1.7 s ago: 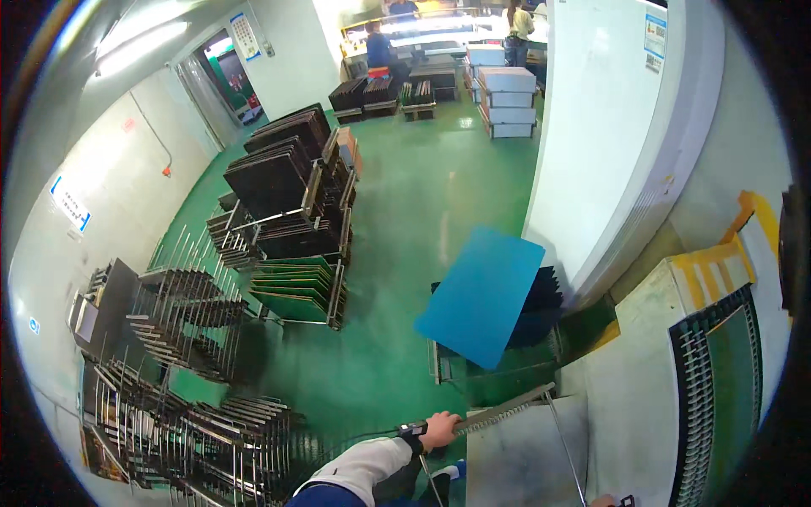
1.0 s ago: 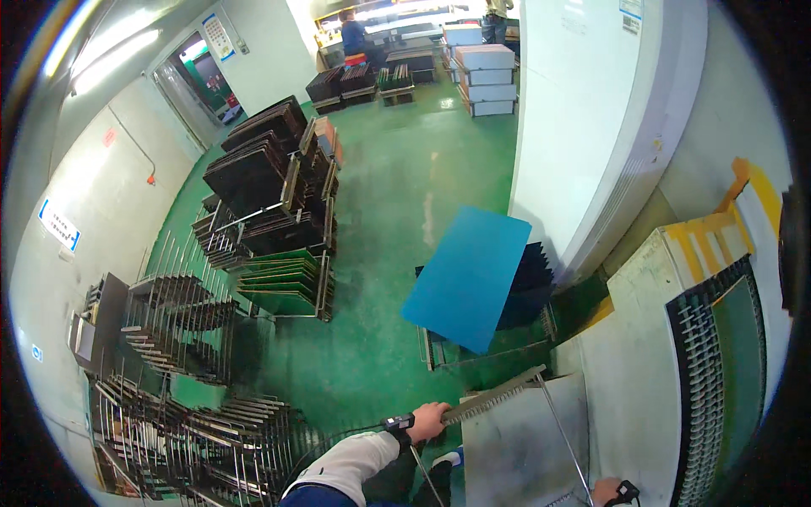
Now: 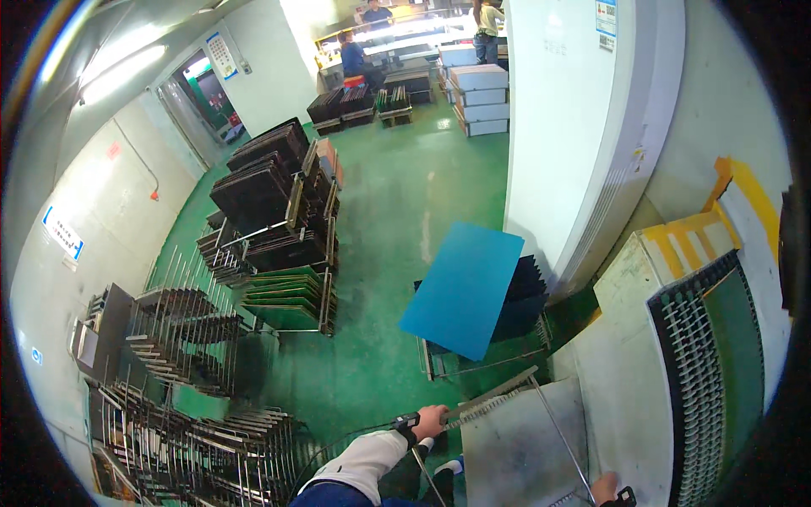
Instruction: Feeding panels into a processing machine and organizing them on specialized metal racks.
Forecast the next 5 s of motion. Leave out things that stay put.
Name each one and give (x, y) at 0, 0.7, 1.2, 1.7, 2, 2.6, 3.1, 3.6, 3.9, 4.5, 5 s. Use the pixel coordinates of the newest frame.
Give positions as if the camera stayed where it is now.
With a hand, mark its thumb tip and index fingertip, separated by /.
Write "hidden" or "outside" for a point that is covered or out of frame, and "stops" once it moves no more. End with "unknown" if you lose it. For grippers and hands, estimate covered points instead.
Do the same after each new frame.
empty metal slotted rack: (497, 446) (507, 447) (483, 437) (372, 380) (326, 348) (298, 296) (277, 280) (186, 287) (147, 300) (119, 272) (139, 278)
left hand: (445, 425)/(446, 410) (445, 422)/(452, 406) (381, 415)/(397, 401) (270, 394)/(269, 379) (247, 387)/(240, 375) (228, 335)/(222, 328) (206, 328)/(197, 315) (155, 354)/(150, 352) (136, 355)/(131, 355) (114, 330)/(109, 333) (118, 302)/(114, 301)
right hand: (597, 484)/(600, 487) outside outside (481, 416)/(485, 424) (423, 345)/(433, 354) (379, 278)/(395, 281) (353, 247)/(364, 247) (214, 229)/(220, 228) (160, 241)/(165, 235) (131, 238)/(138, 232) (140, 257)/(146, 252)

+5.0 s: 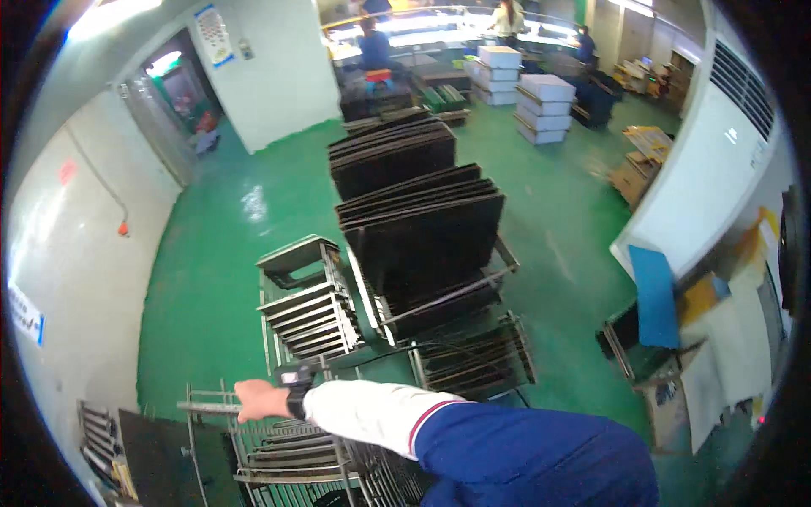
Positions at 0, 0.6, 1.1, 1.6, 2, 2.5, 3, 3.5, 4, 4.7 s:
empty metal slotted rack: (260, 459) (262, 443) (259, 457) (262, 460) (278, 472) (278, 472) (278, 472) hidden hidden hidden
left hand: outside outside outside outside outside (475, 419)/(469, 407) (458, 397)/(458, 399) (421, 387)/(421, 390) (403, 382)/(407, 388) (420, 379)/(415, 383)
right hand: (245, 421)/(249, 402) (275, 417)/(269, 391) (256, 417)/(255, 397) (287, 424)/(280, 395) (488, 382)/(486, 375) (632, 398)/(631, 402) (572, 406)/(573, 410) (558, 373)/(561, 376) (539, 352)/(544, 357) (527, 348)/(529, 356)

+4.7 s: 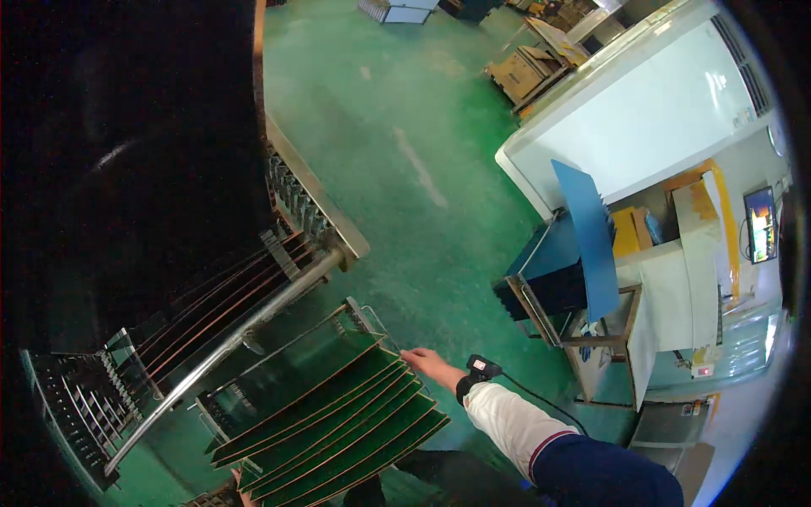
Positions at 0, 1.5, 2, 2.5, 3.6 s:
metal rack of green panels: (323, 412) (397, 448) (500, 474) (582, 495) (682, 409)
left hand: (240, 480)/(238, 472) (270, 491)/(272, 494) outside (582, 484)/(556, 493) (690, 325)/(687, 325)
right hand: (402, 354)/(406, 358) (519, 411)/(512, 403) (563, 466)/(557, 463) outside (598, 498)/(595, 494)

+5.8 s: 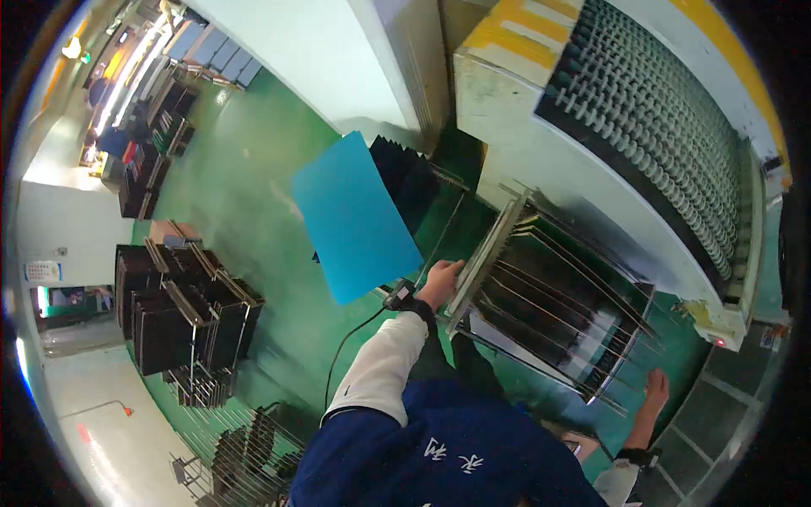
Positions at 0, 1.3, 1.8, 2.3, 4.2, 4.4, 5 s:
metal rack of green panels: (555, 302) (579, 307) stops
blue panel: (356, 218) (353, 213) (313, 200) (235, 205) (739, 211) (724, 184) (712, 131)
left hand: (459, 263)/(458, 267) (352, 276)/(355, 279) (327, 259)/(333, 257) (259, 319)/(261, 308) (399, 270)/(410, 267) (399, 286)/(408, 279) (402, 308)/(403, 292)
right hand: (660, 373)/(656, 371) (415, 285)/(416, 283) (403, 250)/(405, 246) (369, 193)/(378, 168) (756, 285)/(757, 269) (746, 250)/(744, 240) (689, 142)/(683, 142)

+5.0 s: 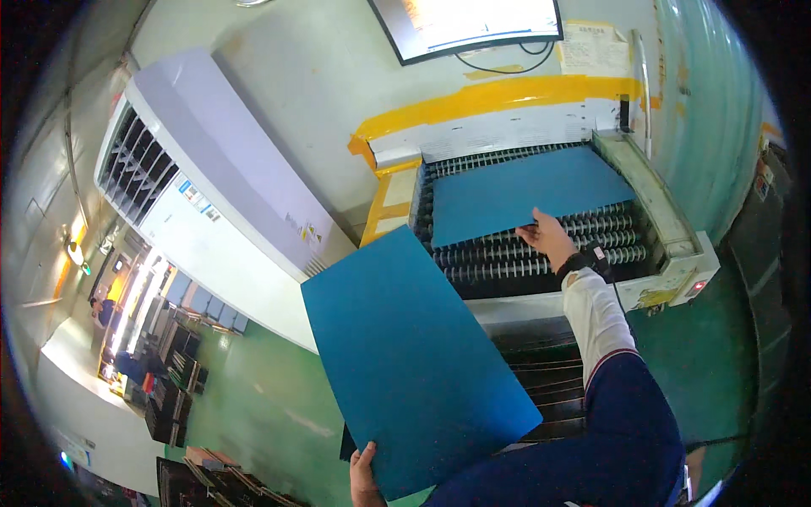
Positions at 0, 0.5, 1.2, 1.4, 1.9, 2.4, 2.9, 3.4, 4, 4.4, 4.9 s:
blue panel: (526, 194) (522, 187) (516, 164) stops
blue panel: (412, 361) (421, 343) (432, 341) (435, 341) (476, 318) (528, 274) (545, 258) (536, 249) (540, 240) (538, 231) (492, 242)
right hand: (531, 213)/(528, 218) (514, 234)/(522, 218) (499, 242)/(505, 226) (495, 264)/(501, 247) (544, 278)/(532, 282) (596, 276)/(589, 272) (602, 284)/(601, 284) (572, 296)/(562, 305) (524, 297)/(526, 278) (521, 280)/(524, 261) (508, 416)/(505, 411)

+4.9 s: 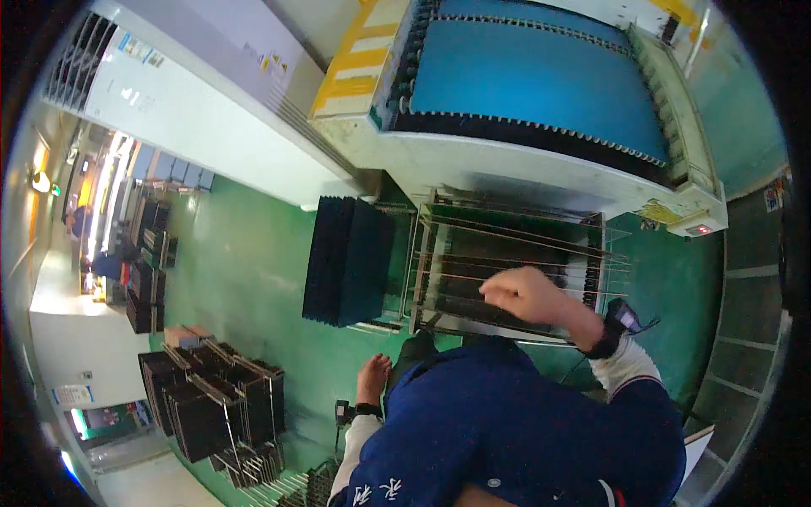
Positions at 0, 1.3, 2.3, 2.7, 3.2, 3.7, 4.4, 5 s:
left hand: (375, 357)/(382, 355) (390, 391)/(394, 388) (390, 395)/(394, 394) (389, 391)/(393, 390) (391, 389)/(396, 388) (403, 400)/(409, 398) stops
right hand: (494, 297)/(491, 289) (504, 355)/(505, 334) (532, 319)/(538, 311) (525, 324)/(535, 309) (519, 326)/(532, 308) (525, 327)/(535, 314) (529, 317)/(540, 306) (530, 315)/(540, 301)

